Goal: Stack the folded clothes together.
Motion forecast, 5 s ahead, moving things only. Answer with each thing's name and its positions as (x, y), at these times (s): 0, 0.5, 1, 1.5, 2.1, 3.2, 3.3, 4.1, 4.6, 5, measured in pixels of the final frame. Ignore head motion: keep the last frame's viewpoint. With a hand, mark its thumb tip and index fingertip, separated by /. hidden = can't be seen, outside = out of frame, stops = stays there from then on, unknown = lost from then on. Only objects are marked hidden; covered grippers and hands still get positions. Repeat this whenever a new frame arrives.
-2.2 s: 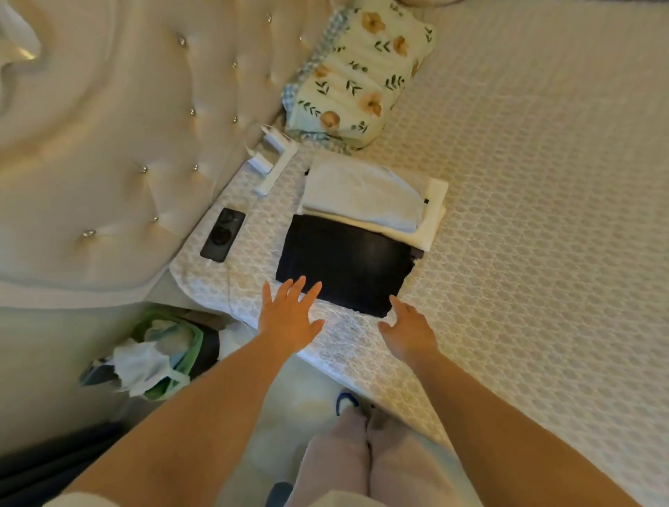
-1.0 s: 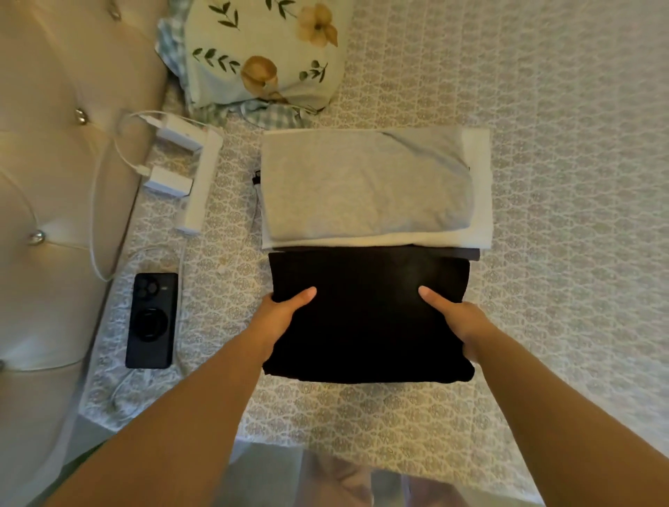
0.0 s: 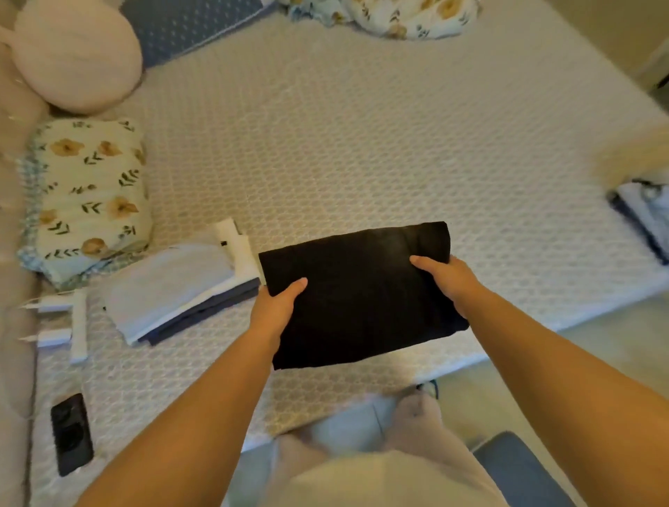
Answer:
folded black garment: (363, 295) (572, 270) outside outside outside outside outside outside stops
left hand: (306, 274)/(287, 275) (523, 234)/(497, 238) outside/(658, 198) outside outside outside outside (589, 165)/(554, 130) (437, 251)/(379, 235) (276, 298)/(202, 264)
right hand: (411, 253)/(420, 255) (641, 250)/(652, 258) outside outside outside outside outside (598, 161)/(586, 109) (435, 225)/(412, 177) (279, 271)/(273, 218)

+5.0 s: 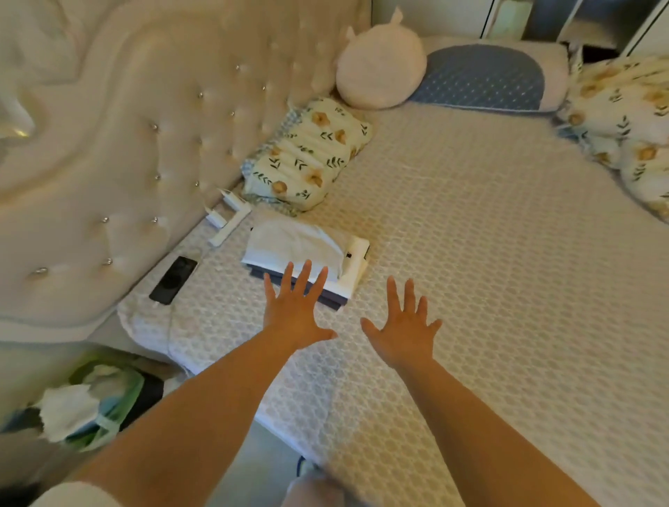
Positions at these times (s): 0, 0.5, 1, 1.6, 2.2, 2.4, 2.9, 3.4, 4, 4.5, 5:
stack of folded grey and white clothes: (305, 256) (305, 256) (306, 256) (308, 260) (309, 262) (331, 268) (512, 416) outside outside outside outside
left hand: (341, 329)/(321, 264) (300, 271)/(288, 229) (279, 236)/(263, 225) (278, 236)/(275, 251) (281, 229)/(280, 243) (303, 223)/(300, 238) (478, 340)/(448, 344) outside/(664, 461) outside outside outside
right hand: (361, 315)/(392, 276) (322, 276)/(343, 258) (335, 249)/(348, 261) (334, 256)/(340, 273) (339, 264)/(349, 277) (366, 277)/(376, 294) (590, 460)/(592, 482) outside outside outside outside

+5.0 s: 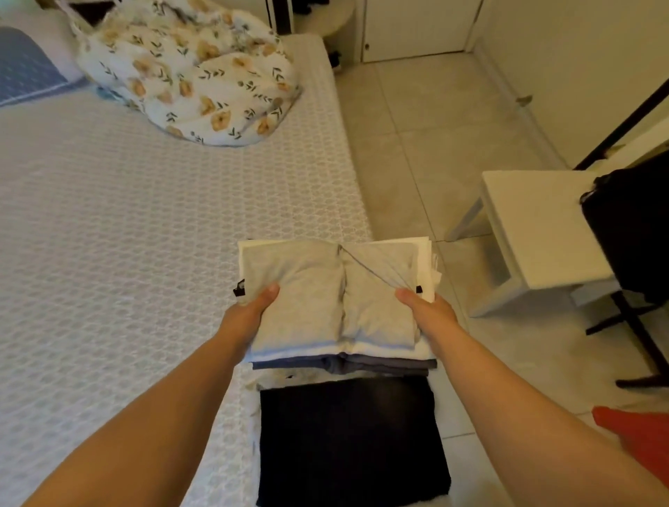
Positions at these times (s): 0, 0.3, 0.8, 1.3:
stack of folded grey and white clothes: (339, 301) (332, 298) (324, 322) (326, 321)
left hand: (278, 286)/(273, 300) (281, 289)/(278, 300) (275, 317)/(273, 334) (319, 334)/(303, 302)
right hand: (394, 290)/(402, 294) (376, 287)/(385, 290) (368, 324)/(385, 312) (377, 331)/(362, 300)

